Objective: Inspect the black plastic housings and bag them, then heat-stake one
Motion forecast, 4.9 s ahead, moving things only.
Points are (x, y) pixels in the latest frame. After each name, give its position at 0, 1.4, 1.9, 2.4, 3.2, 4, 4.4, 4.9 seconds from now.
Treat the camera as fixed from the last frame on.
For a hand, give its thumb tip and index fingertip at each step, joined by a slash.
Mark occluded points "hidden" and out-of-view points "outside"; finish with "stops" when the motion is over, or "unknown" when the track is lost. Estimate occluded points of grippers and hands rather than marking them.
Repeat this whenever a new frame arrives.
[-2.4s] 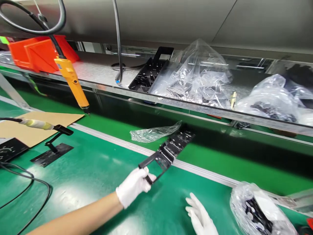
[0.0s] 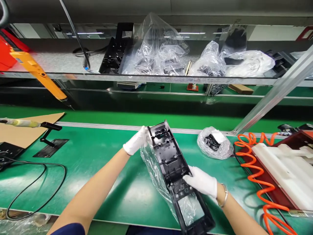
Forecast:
long black plastic housing: (174, 171) (173, 153) (171, 149) (170, 149) (171, 152) (165, 154) (168, 160) (166, 162)
right hand: (182, 178)/(176, 176) (206, 148)/(204, 152) unknown

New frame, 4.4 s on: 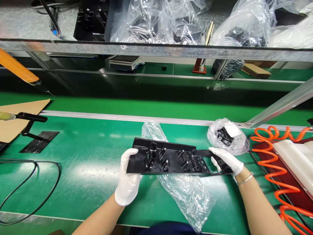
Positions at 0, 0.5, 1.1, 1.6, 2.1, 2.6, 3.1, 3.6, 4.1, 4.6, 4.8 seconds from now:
long black plastic housing: (178, 161) (176, 165) (177, 162) (176, 160) (178, 159) (179, 159) (184, 162) (188, 162) (181, 163) (175, 161) (174, 160)
left hand: (138, 172)/(136, 152) (128, 170)/(130, 155) (123, 172)/(130, 152) (122, 171)/(130, 149) (122, 168)/(131, 148) (121, 163)/(131, 148) (124, 150)/(134, 146) (124, 145)/(135, 144) (120, 145)/(131, 139) (119, 148)/(127, 139) (118, 149)/(126, 140)
right hand: (208, 147)/(212, 158) (213, 147)/(218, 162) (216, 146)/(218, 159) (218, 144)/(214, 154) (220, 145)/(214, 153) (223, 143)/(217, 161) unknown

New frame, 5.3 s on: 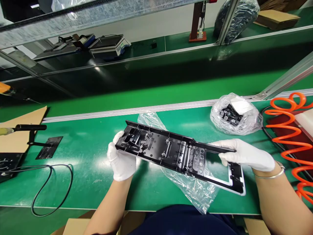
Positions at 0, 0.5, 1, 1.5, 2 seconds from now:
long black plastic housing: (178, 155) (177, 157) (172, 157) (177, 160) (180, 162)
left hand: (109, 142)/(123, 133) (116, 137)/(128, 133) (113, 141)/(122, 135) (118, 136)/(128, 132) (127, 133)/(137, 133)
right hand: (218, 157)/(203, 149) (227, 159)/(202, 149) (220, 170)/(200, 151) (229, 165)/(200, 149) (252, 167)/(204, 153)

